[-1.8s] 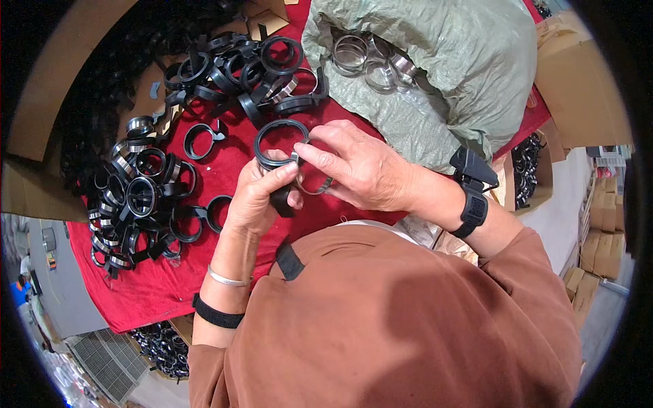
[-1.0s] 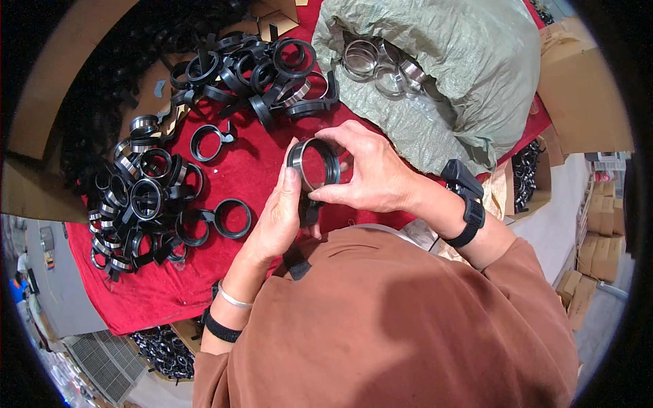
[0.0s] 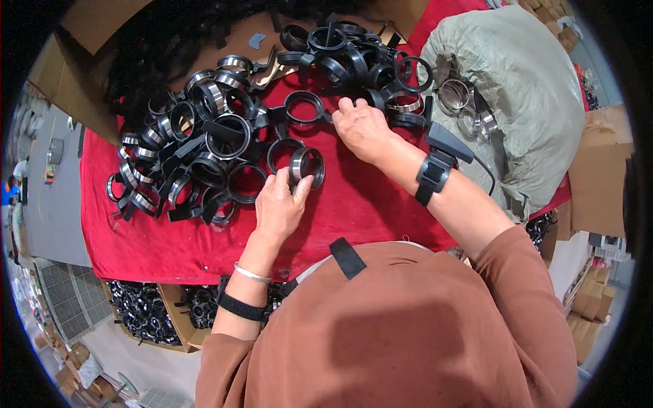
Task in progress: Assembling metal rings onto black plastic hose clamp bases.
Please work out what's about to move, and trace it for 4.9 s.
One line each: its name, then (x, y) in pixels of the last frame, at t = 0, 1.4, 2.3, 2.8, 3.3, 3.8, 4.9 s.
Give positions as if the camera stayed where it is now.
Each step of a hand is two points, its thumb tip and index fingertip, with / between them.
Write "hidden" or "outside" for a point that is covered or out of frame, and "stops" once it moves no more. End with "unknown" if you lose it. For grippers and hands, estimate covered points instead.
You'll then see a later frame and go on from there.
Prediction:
shiny metal ring: (303, 167) (311, 157) stops
black clamp with metal band: (303, 108) (329, 163) stops
black plastic clamp base: (407, 120) (407, 120) (393, 154) (360, 151) (400, 129) (394, 134) (421, 139)
shiny metal ring: (404, 103) (404, 103) (404, 103) (423, 116) (442, 159) (437, 157) (447, 173)
left hand: (310, 181)/(293, 178) (311, 189)/(291, 160) (392, 168)/(397, 171) (382, 170)/(366, 165) (427, 158)/(409, 144) (426, 164)/(408, 149) (448, 170)/(431, 157)
right hand: (343, 128)/(343, 122) (409, 141)/(415, 128) (433, 148)/(429, 142) (441, 130)/(439, 126) (455, 167)/(460, 143) (452, 169)/(458, 136) (458, 191)/(477, 148)

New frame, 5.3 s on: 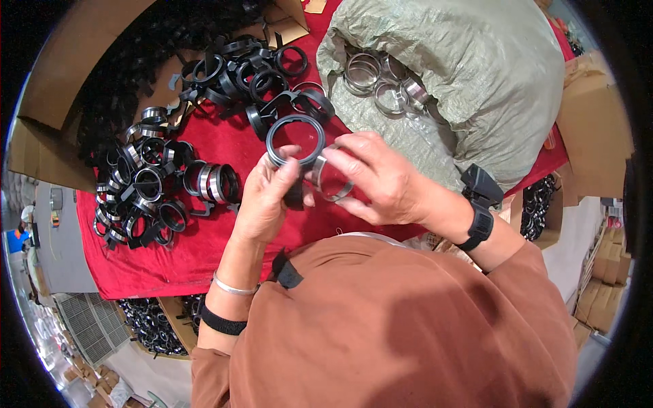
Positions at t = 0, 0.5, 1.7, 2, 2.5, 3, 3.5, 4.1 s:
black plastic clamp base: (296, 141) (309, 155) (215, 147) stops
shiny metal ring: (334, 174) (312, 154) (215, 148) stops
black plastic clamp base: (314, 105) (314, 105) (327, 154) (284, 180) (260, 197) (286, 178) (289, 185) (274, 186)
shiny metal ring: (309, 96) (309, 96) (309, 96) (309, 96) (305, 116) (301, 161) (291, 183) (271, 186)
left hand: (298, 166)/(296, 151) (282, 163)/(284, 135) (263, 169)/(258, 159) (273, 196)/(292, 202) (252, 212)/(261, 211) (257, 185)/(276, 172) (264, 189)/(280, 169) (263, 197)/(254, 169)
right hand: (345, 197)/(331, 151) (316, 180)/(317, 129) (355, 164)/(341, 154) (319, 132)/(327, 93) (319, 124)/(307, 100) (318, 185)/(297, 129) (309, 203)/(281, 154) (269, 142)/(283, 166)

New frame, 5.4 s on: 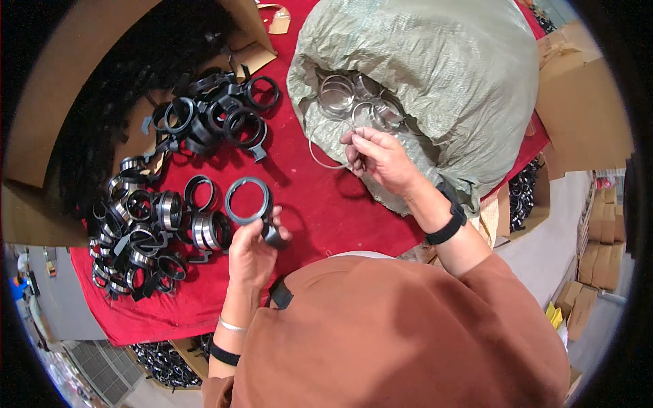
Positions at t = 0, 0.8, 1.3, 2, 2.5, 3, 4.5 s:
black plastic clamp base: (248, 201) (253, 179) (280, 189) (292, 201) (285, 224) (148, 212) (187, 202)
shiny metal ring: (331, 146) (312, 201) (326, 199) (293, 206) (280, 227) (143, 213) (192, 203)
black clamp with metal band: (245, 129) (245, 129) (245, 129) (245, 129) (245, 129) (245, 129) (262, 182)
left hand: (258, 221)/(274, 209) (289, 209)/(289, 202) (295, 230)/(281, 198) (296, 236)/(285, 204) (269, 235)/(281, 241) (154, 230)/(149, 228) (288, 210)/(286, 198)
right hand: (355, 137)/(344, 144) (329, 210)/(322, 176) (329, 225)/(317, 170) (293, 228)/(289, 176) (272, 172)/(284, 196) (253, 170)/(257, 144) (348, 224)/(333, 213)

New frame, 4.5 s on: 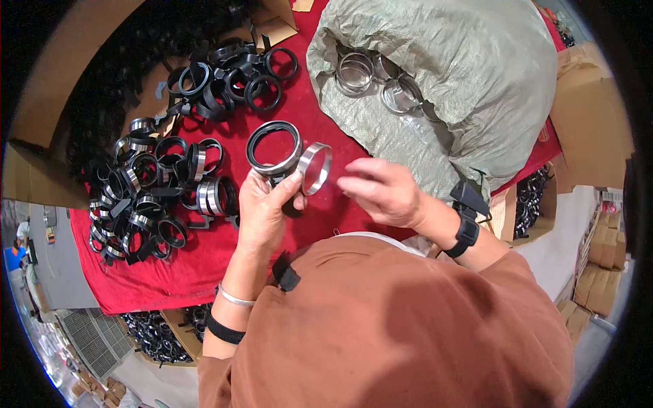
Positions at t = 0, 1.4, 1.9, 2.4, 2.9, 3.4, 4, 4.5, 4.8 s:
black clamp with metal band: (274, 148) (276, 150) (280, 150) (278, 164) (119, 161) hidden hidden hidden hidden
shiny metal ring: (314, 168) (312, 180) (322, 176) (325, 156) (357, 164) (362, 172) (357, 138) (374, 158) (337, 190)
black plastic clamp base: (194, 79) (194, 79) (194, 79) (194, 79) (194, 79) (199, 87) (311, 192) (282, 198) (304, 184)
left hand: (298, 174)/(297, 163) (291, 184)/(290, 171) (272, 179)/(281, 157) (264, 179)/(268, 156) (145, 145)/(129, 135) (197, 107)/(188, 106) (290, 219)/(299, 208) (278, 227)/(269, 189) (299, 225)/(274, 178)
right hand: (358, 198)/(345, 183) (322, 197)/(296, 166) (332, 201)/(313, 149) (330, 183)/(327, 123) (354, 187)/(359, 140) (361, 191)/(367, 145) (372, 159)/(356, 114) (379, 188)/(380, 127) (343, 220)/(343, 147)

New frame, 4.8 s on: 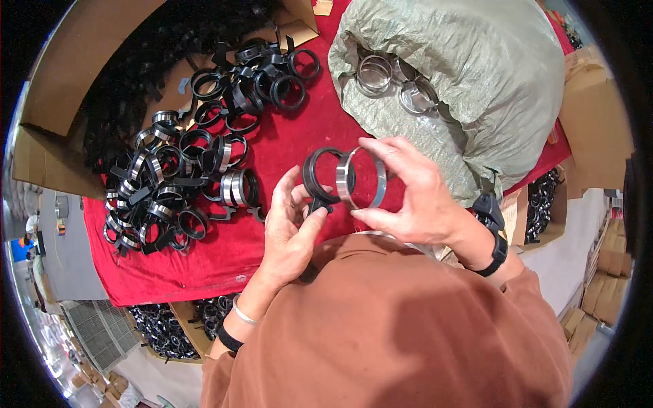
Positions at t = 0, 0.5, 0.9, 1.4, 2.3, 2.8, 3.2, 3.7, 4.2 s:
shiny metal ring: (361, 178) (345, 178) (346, 188) (340, 202) (268, 185) stops
black plastic clamp base: (329, 174) (338, 178) (342, 189) (341, 202) (268, 183) stops
black plastic clamp base: (288, 93) (288, 93) (288, 93) (288, 93) (293, 108) (317, 180) (306, 177) (311, 146) (297, 111)
shiny metal ring: hidden hidden hidden hidden hidden (375, 74) (370, 80) (355, 129) (351, 147)
left hand: (323, 214)/(299, 169) (329, 217)/(321, 179) (330, 225)/(322, 190) (324, 225)/(323, 198) (272, 180)/(244, 152) (318, 198)/(320, 199) (307, 192)/(310, 195) (314, 152)/(325, 148) (315, 158)/(300, 132)
right hand: (366, 208)/(368, 138) (353, 206)/(351, 144) (354, 217)/(351, 160) (339, 191)/(336, 190) (318, 109)/(311, 97) (382, 86)/(392, 74) (387, 82)/(392, 74) (380, 124)/(376, 112) (380, 153)/(381, 132)

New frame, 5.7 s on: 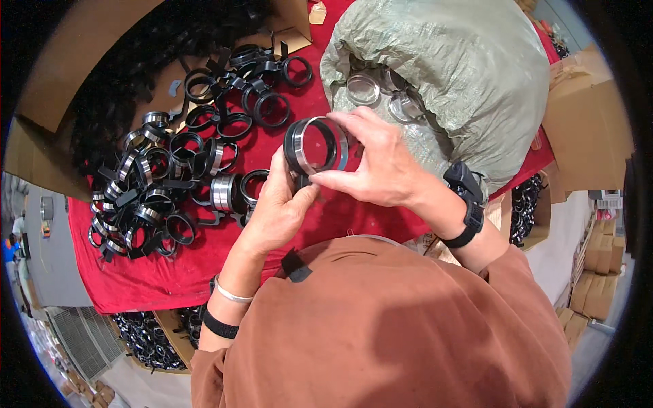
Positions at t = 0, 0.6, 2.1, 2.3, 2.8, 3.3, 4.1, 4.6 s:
black plastic clamp base: (309, 147) (313, 161) (189, 130) stops
shiny metal ring: (323, 146) (311, 161) (186, 133) stops
black plastic clamp base: (271, 110) (271, 110) (291, 197) (283, 190) (277, 177) (266, 180) (278, 184) (277, 183)
shiny metal ring: hidden hidden hidden hidden hidden (353, 187) (340, 173) (335, 180)
left hand: (316, 184)/(304, 137) (311, 176)/(302, 151) (295, 204)/(294, 203) (282, 196)/(287, 197) (286, 194)/(284, 184) (276, 195)/(273, 188) (266, 190)/(284, 189) (260, 191)/(285, 188)
right hand: (326, 175)/(332, 116) (325, 118)/(321, 146) (348, 99)/(364, 82) (359, 100)/(359, 96) (365, 90)/(368, 86) (352, 179)/(353, 174) (358, 192)/(353, 157) (344, 190)/(328, 166)

